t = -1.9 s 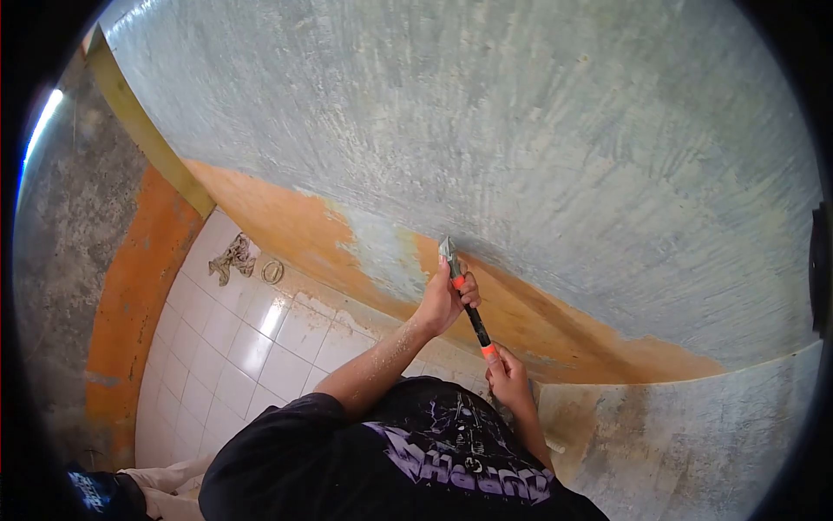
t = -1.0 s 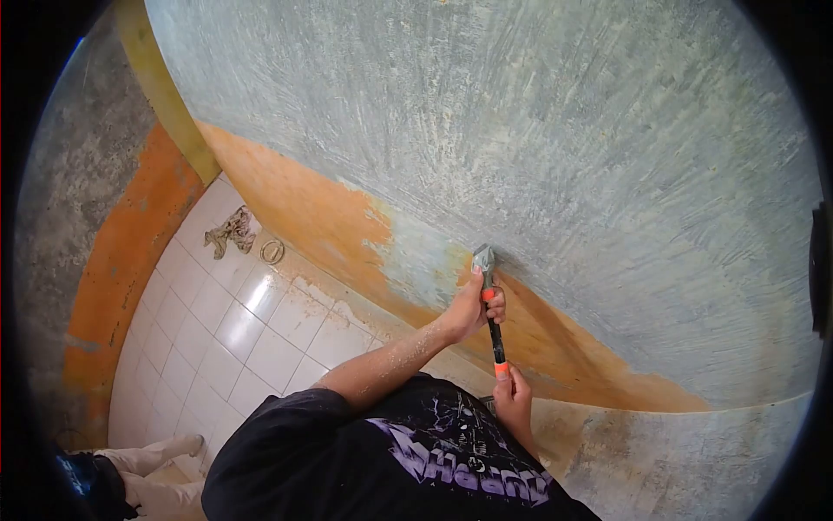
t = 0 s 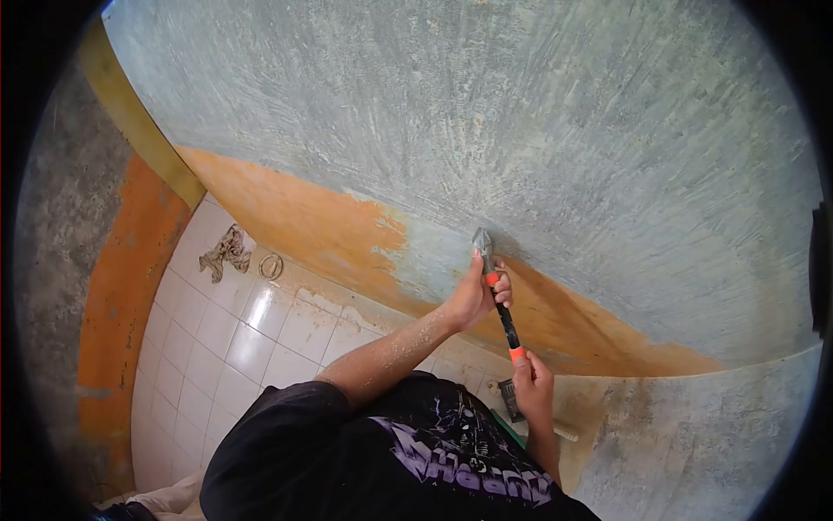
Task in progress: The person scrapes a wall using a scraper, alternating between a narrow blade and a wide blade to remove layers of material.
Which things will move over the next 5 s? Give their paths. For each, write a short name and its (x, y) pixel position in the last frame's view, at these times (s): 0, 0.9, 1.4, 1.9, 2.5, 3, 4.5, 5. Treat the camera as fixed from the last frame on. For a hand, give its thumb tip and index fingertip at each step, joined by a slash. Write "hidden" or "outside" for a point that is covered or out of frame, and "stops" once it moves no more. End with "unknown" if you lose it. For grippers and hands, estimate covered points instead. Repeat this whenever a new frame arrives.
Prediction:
long scraper with orange and black handle: (502, 307) (507, 316) (490, 308) (497, 311) (462, 294) (449, 284) (486, 297) (480, 298)
left hand: (475, 252)/(503, 270) (484, 253)/(513, 272) (468, 245)/(498, 264) (475, 248)/(504, 267) (431, 229)/(465, 246) (415, 222)/(450, 237) (502, 245)/(508, 268) (502, 243)/(505, 266)
right hand: (519, 359)/(515, 354) (516, 365)/(514, 360) (503, 358)/(498, 355) (509, 363)/(505, 357) (482, 343)/(478, 340) (471, 337)/(468, 335) (483, 342)/(463, 353) (477, 339)/(457, 352)

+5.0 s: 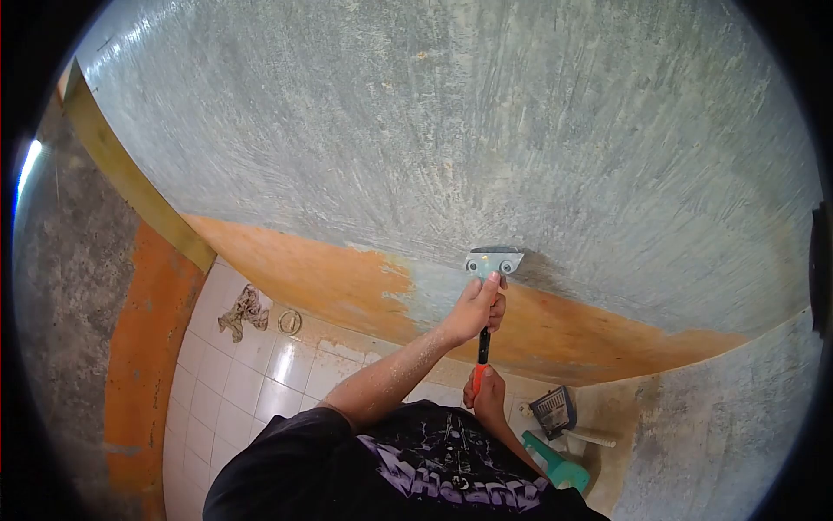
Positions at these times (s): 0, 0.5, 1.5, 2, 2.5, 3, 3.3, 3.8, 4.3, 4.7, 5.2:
long scraper with orange and black handle: (485, 326) (490, 327) (486, 329) (486, 324) (483, 333) (513, 326) (512, 326) (516, 320) (518, 319) (516, 321) (528, 315)
left hand: (495, 270)/(503, 291) (499, 274)/(508, 295) (495, 273)/(506, 292) (489, 266)/(505, 285) (490, 275)/(504, 294) (533, 266)/(543, 286) (534, 265)/(543, 285) (538, 259)/(547, 282) (540, 254)/(551, 277) (535, 256)/(547, 278) (548, 246)/(562, 270)
right hand: (489, 364)/(473, 379) (493, 365)/(476, 380) (490, 367)/(478, 382) (489, 366)/(476, 380) (488, 372)/(477, 386) (511, 367)/(491, 381) (510, 368)/(490, 381) (513, 363)/(492, 378) (517, 362)/(493, 374) (512, 366)/(493, 382) (524, 360)/(503, 376)

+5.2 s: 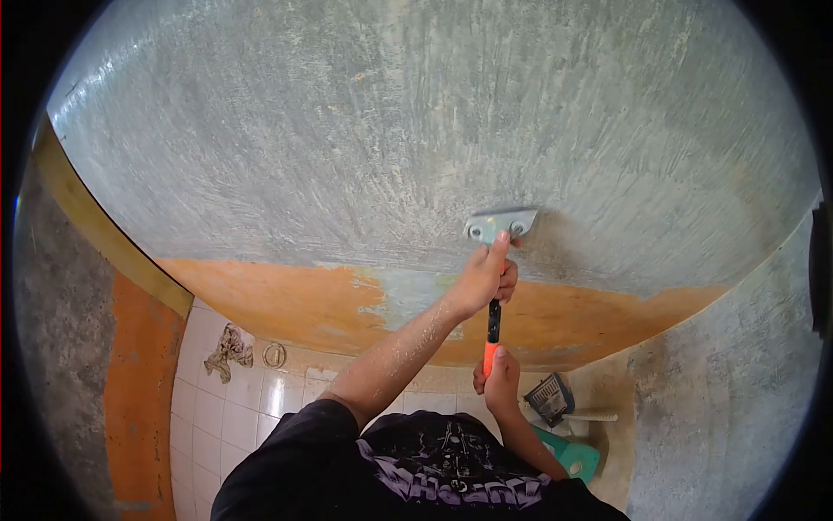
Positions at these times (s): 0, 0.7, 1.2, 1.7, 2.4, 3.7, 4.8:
long scraper with orange and black handle: (496, 300) (565, 303) (572, 287) (559, 299) (553, 303) (566, 285) (567, 309)
left hand: (501, 231)/(519, 252) (570, 228)/(586, 247) (582, 216)/(599, 233) (581, 231)/(593, 252) (580, 239)/(589, 257) (592, 212)/(602, 236) (587, 241)/(598, 258)
right hand: (501, 344)/(485, 363) (567, 363)/(542, 361) (575, 345)/(546, 345) (556, 354)/(525, 354) (549, 357)/(519, 355) (563, 345)/(530, 343) (567, 362)/(542, 363)

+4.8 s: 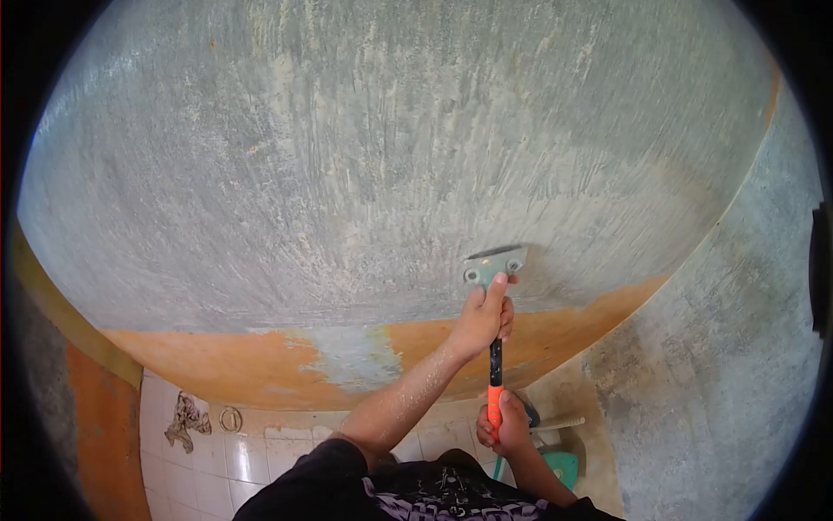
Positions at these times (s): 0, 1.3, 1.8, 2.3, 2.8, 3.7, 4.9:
long scraper with orange and black handle: (496, 343) (526, 308) (518, 315) (513, 316) (509, 321) (517, 315) (511, 327)
left hand: (503, 275)/(519, 287) (522, 237)/(537, 251) (521, 241)/(538, 258) (526, 240)/(537, 258) (521, 245)/(534, 262) (529, 237)/(540, 252) (512, 265)/(522, 274)
right hand: (507, 391)/(483, 397) (542, 364)/(518, 361) (531, 374)/(504, 371) (520, 378)/(493, 373) (515, 382)/(489, 376) (527, 376)/(496, 370) (526, 376)/(501, 377)

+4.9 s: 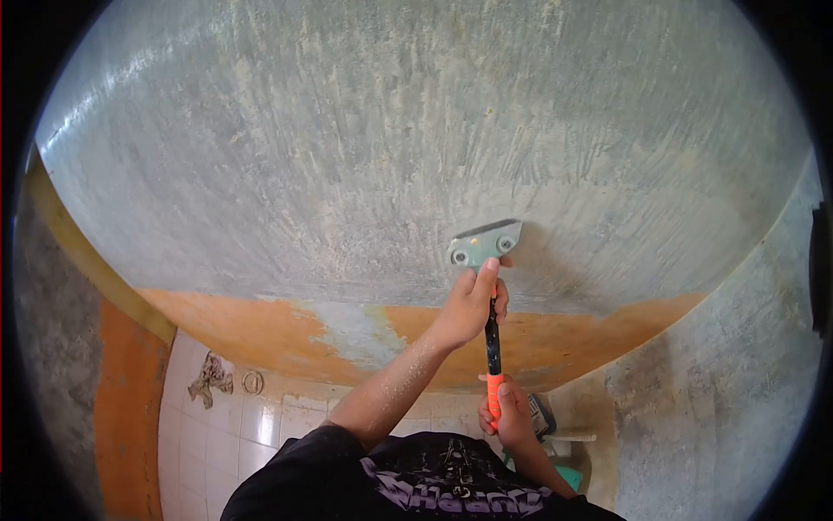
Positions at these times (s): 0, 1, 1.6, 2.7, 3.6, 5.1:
long scraper with orange and black handle: (492, 326) (608, 354) (626, 351) (625, 349) (622, 350) (617, 349)
left hand: (492, 257)/(511, 269) (593, 324)/(609, 331) (612, 320)/(623, 328) (604, 318)/(618, 327) stops
right hand: (505, 383)/(481, 378) (625, 384)/(615, 390) (640, 375)/(631, 378) (641, 372)/(635, 375) (640, 373)/(634, 377) (633, 377)/(627, 382)

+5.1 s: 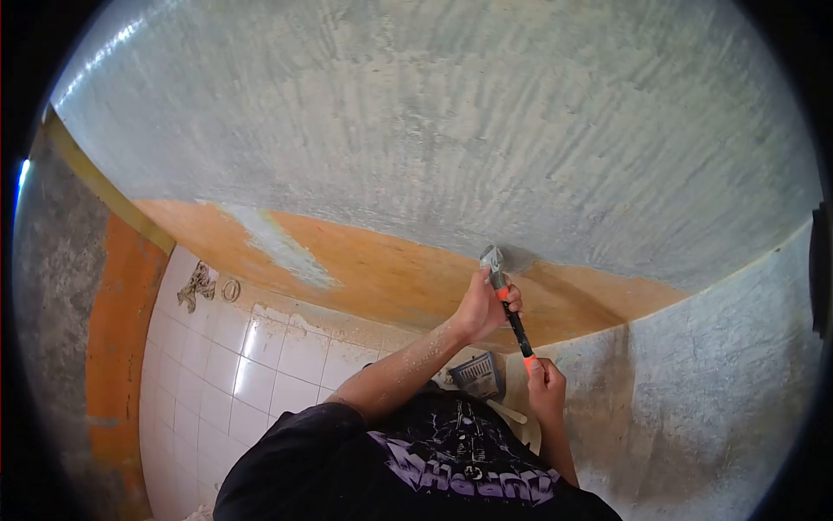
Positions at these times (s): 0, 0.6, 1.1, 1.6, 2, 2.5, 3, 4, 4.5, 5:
long scraper with orange and black handle: (513, 317) (524, 326) (519, 324) (521, 324) (527, 326) (527, 326) (519, 319) (518, 322) (509, 318) (474, 305)
left hand: (488, 264)/(505, 285) (503, 271)/(520, 293) (502, 275)/(519, 294) (505, 273)/(521, 292) (513, 275)/(530, 295) (512, 276)/(530, 295) (498, 270)/(520, 284) (494, 268)/(517, 286) (486, 266)/(509, 284) (439, 253)/(468, 266)
right hand: (534, 363)/(529, 366) (539, 368)/(534, 372) (534, 368)/(529, 370) (538, 367)/(531, 372) (543, 368)/(536, 374) (541, 368)/(535, 373) (542, 358)/(537, 364) (543, 363)/(536, 368) (530, 359)/(525, 362) (501, 344)/(499, 349)

